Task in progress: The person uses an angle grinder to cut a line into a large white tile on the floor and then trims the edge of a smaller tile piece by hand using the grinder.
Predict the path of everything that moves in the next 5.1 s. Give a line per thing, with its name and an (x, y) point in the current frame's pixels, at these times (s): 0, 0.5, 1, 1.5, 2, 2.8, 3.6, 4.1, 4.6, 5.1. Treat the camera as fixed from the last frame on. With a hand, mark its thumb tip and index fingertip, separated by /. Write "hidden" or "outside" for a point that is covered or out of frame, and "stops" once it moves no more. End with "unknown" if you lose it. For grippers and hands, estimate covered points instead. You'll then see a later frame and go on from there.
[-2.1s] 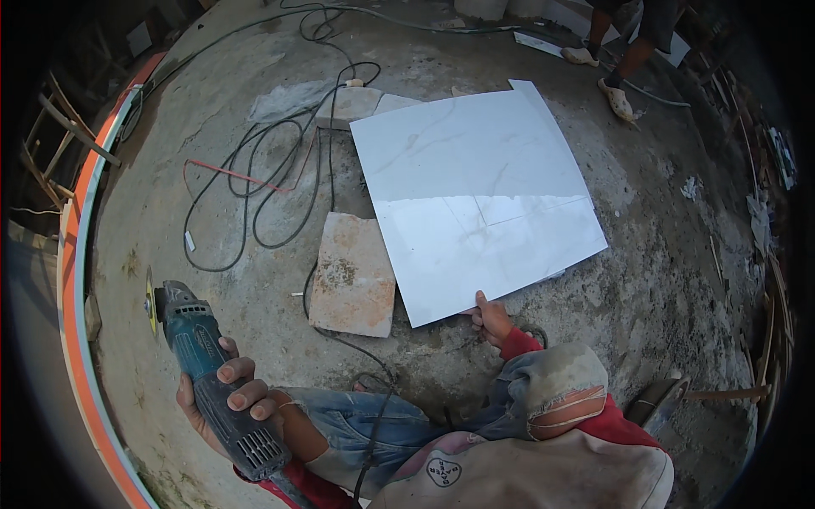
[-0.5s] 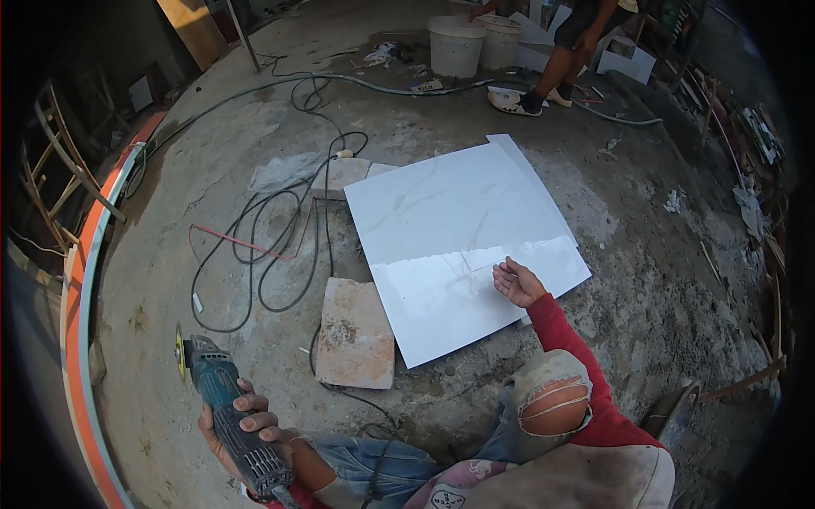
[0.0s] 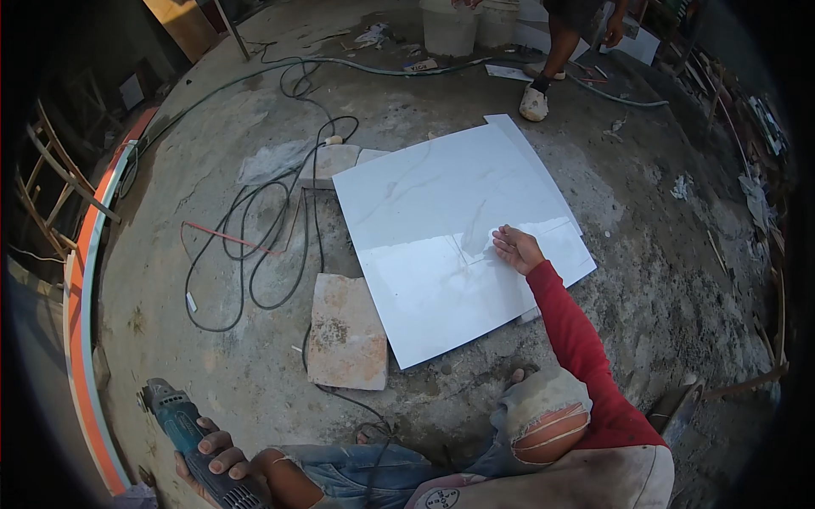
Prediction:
teal angle grinder with yellow disc: (197, 448) (187, 447) (174, 426) (186, 408) (184, 426) (216, 425) (203, 448) (223, 448) (230, 434) (255, 389)
left hand: (176, 451)/(198, 418) (170, 454)/(202, 420) (166, 422)/(203, 390) (171, 402)/(209, 373) (171, 414)/(208, 384) (191, 445)/(224, 404) (184, 448)/(206, 414) (188, 446)/(226, 413) (195, 429)/(233, 394) (222, 376)/(261, 353)
right hand: (508, 225)/(499, 230) (490, 201)/(483, 200) (515, 167)/(512, 167) (496, 245)/(513, 220) (464, 250)/(483, 219) (418, 229)/(430, 203) (517, 240)/(541, 220) (510, 183)/(514, 193) (612, 247)/(617, 240) (631, 306)/(623, 303)

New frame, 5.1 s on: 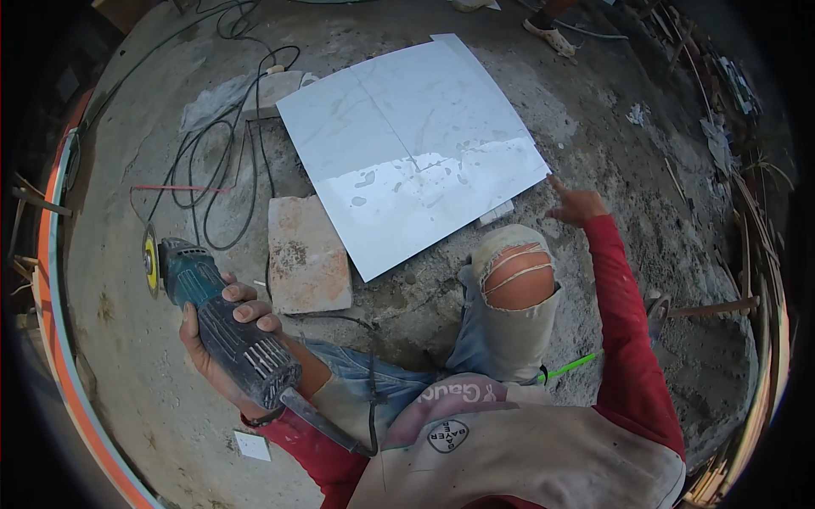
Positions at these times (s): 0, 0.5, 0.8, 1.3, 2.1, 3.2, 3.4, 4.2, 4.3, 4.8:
teal angle grinder with yellow disc: (219, 318) (222, 302) (231, 287) (247, 252) (265, 223) (389, 124) (439, 125) (490, 136) (485, 128) (395, 86)
left hand: (184, 312)/(219, 275) (190, 298)/(224, 265) (203, 276)/(235, 252) (235, 237)/(265, 226) (285, 220)/(290, 211) (378, 144)/(371, 145) (441, 150)/(427, 167) (497, 154)/(474, 171) (489, 145)/(467, 163) (383, 96)/(370, 114)
right hand: (592, 204)/(584, 202) (505, 354)/(553, 310) (525, 339)/(556, 306) (563, 326)/(548, 351) (687, 269)/(693, 230) (393, 129)/(390, 134) (461, 113)/(434, 125) (519, 127)/(487, 129) (511, 117)/(478, 123) (386, 99)/(391, 103)

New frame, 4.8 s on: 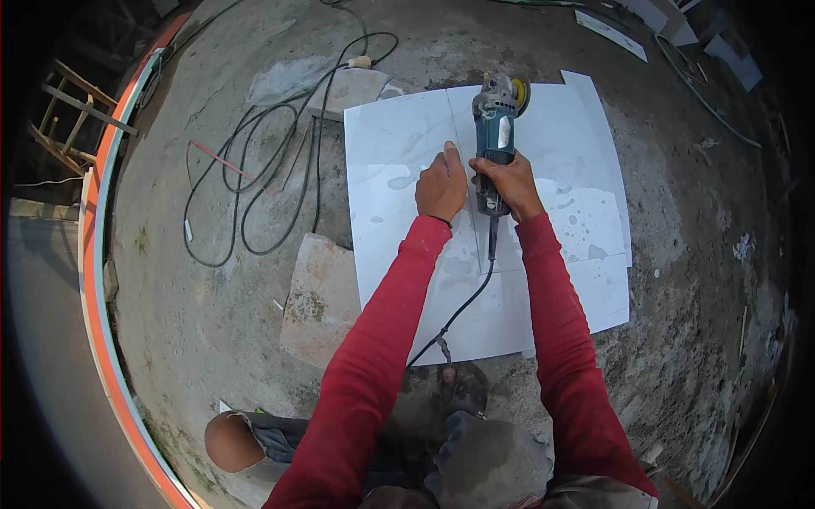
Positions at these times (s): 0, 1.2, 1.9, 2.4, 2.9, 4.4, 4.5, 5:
teal angle grinder with yellow disc: (494, 143) (434, 117) (434, 117) (434, 118) (434, 121) (438, 131) stops
left hand: (474, 151)/(455, 161) (435, 82)/(419, 107) (434, 81)/(421, 106) (438, 82)/(423, 105) (436, 87)/(422, 112) (442, 97)/(426, 122) stops
right hand: (476, 159)/(483, 161) (419, 129)/(441, 132) (417, 130)/(435, 133) (418, 128)/(434, 135) (418, 133)/(436, 141) (422, 145)/(438, 150) stops

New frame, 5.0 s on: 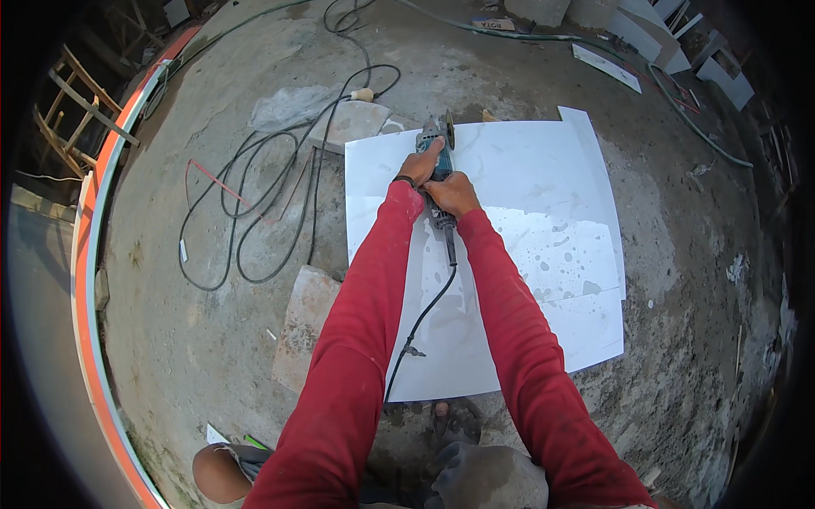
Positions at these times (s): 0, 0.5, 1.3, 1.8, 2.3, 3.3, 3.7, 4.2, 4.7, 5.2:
teal angle grinder with yellow disc: (439, 169) (440, 173) (441, 176) (442, 179) (442, 183) (444, 189) (445, 192) (446, 196) (447, 200) (446, 203)
right hand: (421, 185)/(438, 189) (424, 188)/(440, 196) (426, 191)/(439, 196) (426, 194)/(439, 200) (426, 198)/(439, 203) (429, 206)/(442, 213) (429, 210)/(442, 219) (430, 213)/(441, 223) (430, 216)/(443, 225) (430, 221)/(443, 229)

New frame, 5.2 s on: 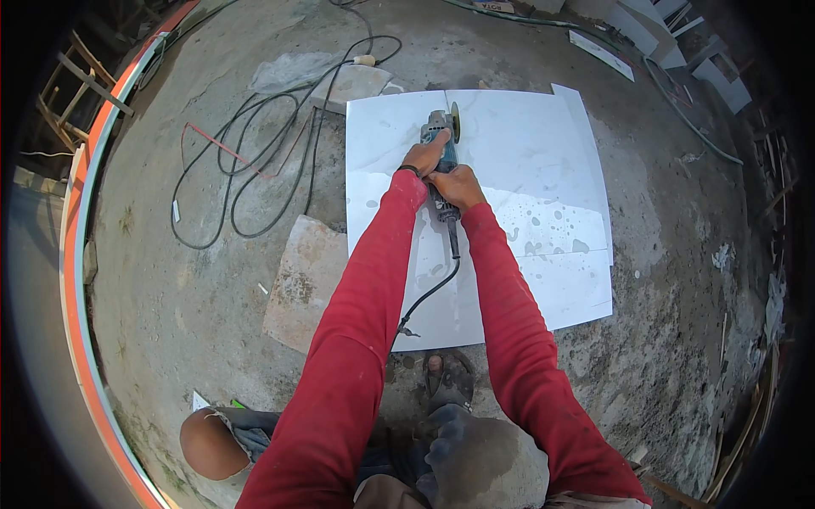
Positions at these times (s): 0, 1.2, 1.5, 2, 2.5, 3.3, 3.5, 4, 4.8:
teal angle grinder with yellow disc: (442, 160) (443, 169) (443, 171) (444, 175) (446, 180) (446, 186) (446, 186) (447, 189) (448, 196)
right hand: (426, 175)/(437, 186) (425, 183)/(437, 193) (426, 188)/(439, 196) (428, 192)/(440, 200) (428, 198)/(441, 205) (430, 205)/(441, 213) (430, 206)/(442, 214) (430, 207)/(442, 216) (431, 217)/(445, 225)

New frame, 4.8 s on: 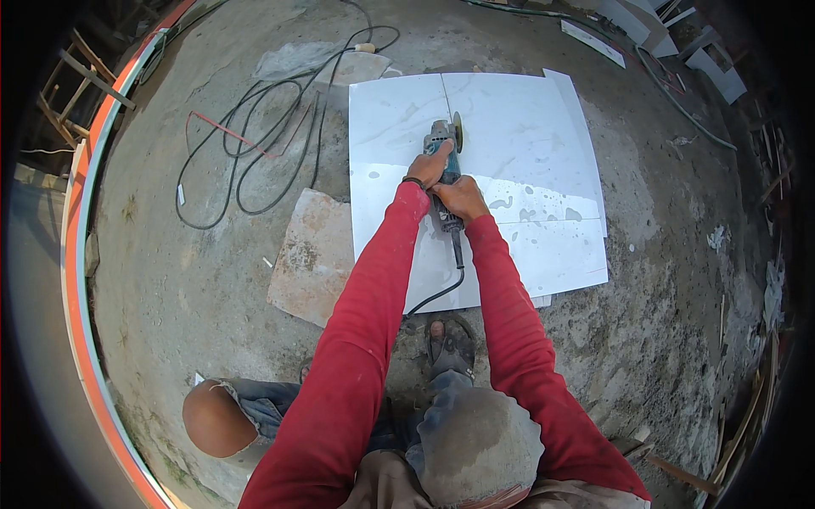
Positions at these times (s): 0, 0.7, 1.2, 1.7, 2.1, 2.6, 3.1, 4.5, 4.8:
teal angle grinder with yellow disc: (446, 169) (446, 175) (447, 179) (447, 182) (447, 185) (447, 189) (449, 194) (452, 207) (452, 209)
left hand: (453, 140)/(440, 164) (454, 145)/(439, 169) (453, 149)/(439, 173) (452, 154)/(438, 179) (453, 158)/(438, 182) (455, 160)/(438, 184) (455, 165)/(440, 189) (457, 178)/(443, 203) (456, 180)/(441, 202)
right hand: (430, 187)/(443, 197) (431, 191)/(444, 201) (431, 196)/(444, 204) (430, 201)/(445, 211) (430, 206)/(444, 216) (430, 209)/(445, 216) (431, 214)/(447, 223) (435, 226)/(449, 237) (435, 229)/(449, 238)

